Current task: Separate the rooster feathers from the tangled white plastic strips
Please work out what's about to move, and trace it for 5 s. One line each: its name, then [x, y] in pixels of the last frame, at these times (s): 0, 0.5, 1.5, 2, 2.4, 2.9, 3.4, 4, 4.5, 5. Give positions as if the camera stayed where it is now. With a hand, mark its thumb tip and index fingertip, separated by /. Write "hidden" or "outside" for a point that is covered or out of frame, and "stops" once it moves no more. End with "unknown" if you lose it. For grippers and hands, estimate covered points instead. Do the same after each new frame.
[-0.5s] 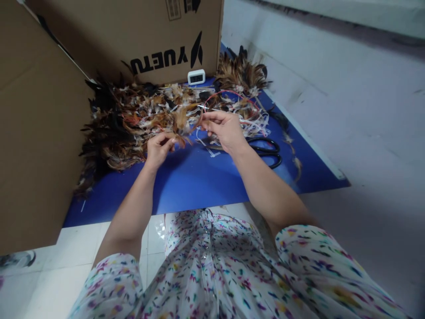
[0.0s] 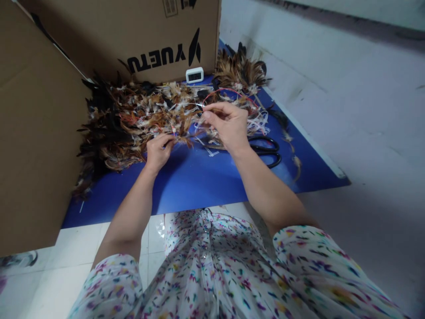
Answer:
small bunch of brown rooster feathers: [182, 131] [183, 133] [184, 135] [184, 135] [184, 134] [184, 132] [179, 120] [171, 117] [171, 117] [180, 124]
left hand: [175, 140]/[177, 142] [179, 142]/[180, 142] [182, 142]/[180, 144] [181, 142]/[181, 142] [181, 142]/[181, 141] [181, 141]/[181, 141] [173, 136]/[174, 138] [171, 133]/[169, 137] [173, 133]/[168, 138] [182, 140]/[177, 142]
right hand: [202, 110]/[201, 110] [189, 131]/[189, 131] [188, 132]/[189, 133] [186, 133]/[188, 134] [186, 133]/[189, 133] [185, 134]/[188, 134] [191, 126]/[191, 130] [186, 149]/[186, 150] [187, 138]/[185, 135] [189, 136]/[186, 139]

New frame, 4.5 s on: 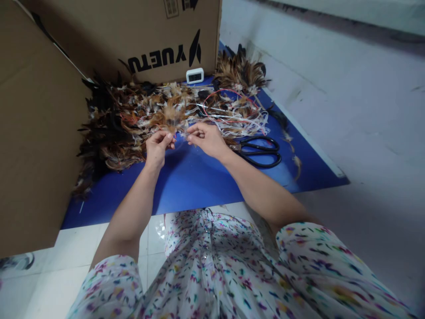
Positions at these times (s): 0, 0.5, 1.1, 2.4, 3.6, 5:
small bunch of brown rooster feathers: [173, 117] [181, 123] [182, 125] [182, 124] [179, 118] [175, 118]
tangle of white plastic strips with feathers: [234, 116] [234, 116] [234, 116] [234, 116] [228, 118] [221, 115]
left hand: [174, 133]/[169, 137] [183, 140]/[178, 142] [186, 141]/[180, 144] [184, 141]/[179, 142] [177, 133]/[172, 137] [177, 135]/[173, 137]
right hand: [188, 138]/[186, 135] [190, 136]/[187, 139] [189, 136]/[189, 141] [186, 137]/[185, 137] [265, 117]/[262, 119] [227, 113]/[230, 115]

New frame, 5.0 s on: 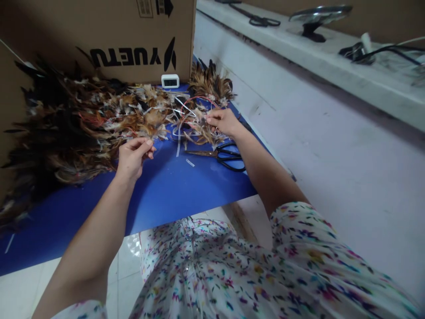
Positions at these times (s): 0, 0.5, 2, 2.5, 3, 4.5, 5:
tangle of white plastic strips with feathers: [198, 123] [199, 124] [202, 124] [202, 124] [202, 125] [203, 132] [197, 133]
right hand: [203, 121]/[206, 123] [214, 119]/[214, 121] [215, 114]/[216, 116] [227, 101]/[223, 110] [220, 108]/[219, 115] [199, 136]/[197, 105] [197, 141]/[190, 138]

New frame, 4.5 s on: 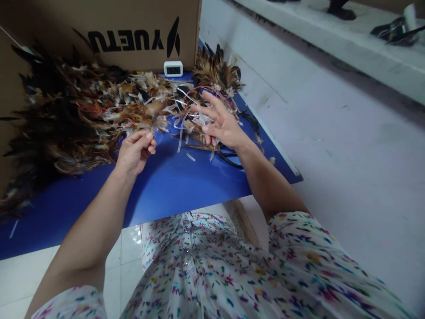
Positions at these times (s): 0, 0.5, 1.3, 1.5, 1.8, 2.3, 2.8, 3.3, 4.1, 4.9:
small bunch of brown rooster feathers: [152, 117] [145, 112] [136, 111] [137, 110] [142, 111] [166, 124] [155, 122] [159, 124] [165, 129] [165, 130]
left hand: [155, 136]/[149, 138] [147, 131]/[141, 133] [143, 126]/[138, 132] [143, 127]/[139, 132] [148, 130]/[143, 134] [169, 140]/[163, 142] [160, 133]/[156, 137] [165, 140]/[159, 141] [169, 142]/[166, 144] [165, 141]/[162, 144]
right hand: [200, 128]/[200, 94] [199, 134]/[192, 130] [182, 112]/[181, 115] [181, 103]/[184, 106] [183, 107]/[188, 106] [173, 150]/[175, 144] [183, 137]/[185, 133] [181, 134]/[185, 131] [175, 142]/[178, 137] [177, 139]/[178, 136]

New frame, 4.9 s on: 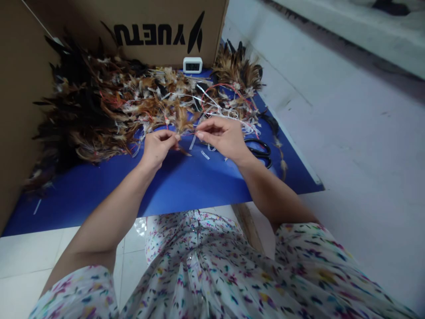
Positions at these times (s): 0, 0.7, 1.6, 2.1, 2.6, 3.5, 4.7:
small bunch of brown rooster feathers: [183, 124] [198, 141] [197, 140] [189, 136] [194, 132] [186, 120] [185, 122]
left hand: [182, 135]/[178, 139] [189, 143]/[188, 148] [186, 141]/[187, 145] [179, 139]/[184, 142] [183, 136]/[182, 139] [177, 134]/[178, 140] [178, 137]/[181, 139]
right hand: [195, 134]/[196, 132] [185, 127]/[186, 125] [185, 127]/[187, 126] [190, 143]/[187, 146] [187, 135]/[190, 134] [179, 132]/[179, 133] [183, 131]/[190, 132]

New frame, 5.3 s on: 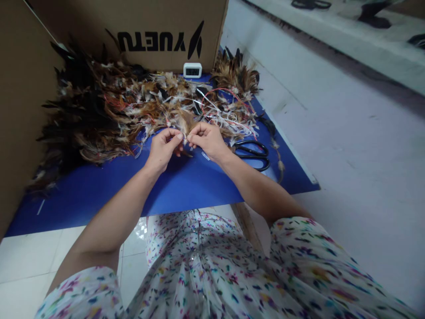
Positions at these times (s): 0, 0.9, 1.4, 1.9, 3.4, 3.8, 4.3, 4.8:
small bunch of brown rooster feathers: [186, 126] [188, 133] [189, 138] [193, 141] [197, 142] [192, 143] [191, 143] [188, 143]
left hand: [186, 134]/[181, 138] [186, 134]/[180, 136] [188, 135]/[181, 136] [193, 141]/[181, 138] [195, 143]/[187, 144] [194, 142]/[187, 143] [193, 140]/[184, 142] [191, 143]/[180, 142]
right hand: [186, 137]/[191, 137] [184, 139]/[190, 138] [192, 136]/[193, 138] [195, 136]/[195, 140] [194, 131]/[192, 134] [192, 141]/[191, 144] [191, 140]/[191, 145] [189, 142]/[188, 146]

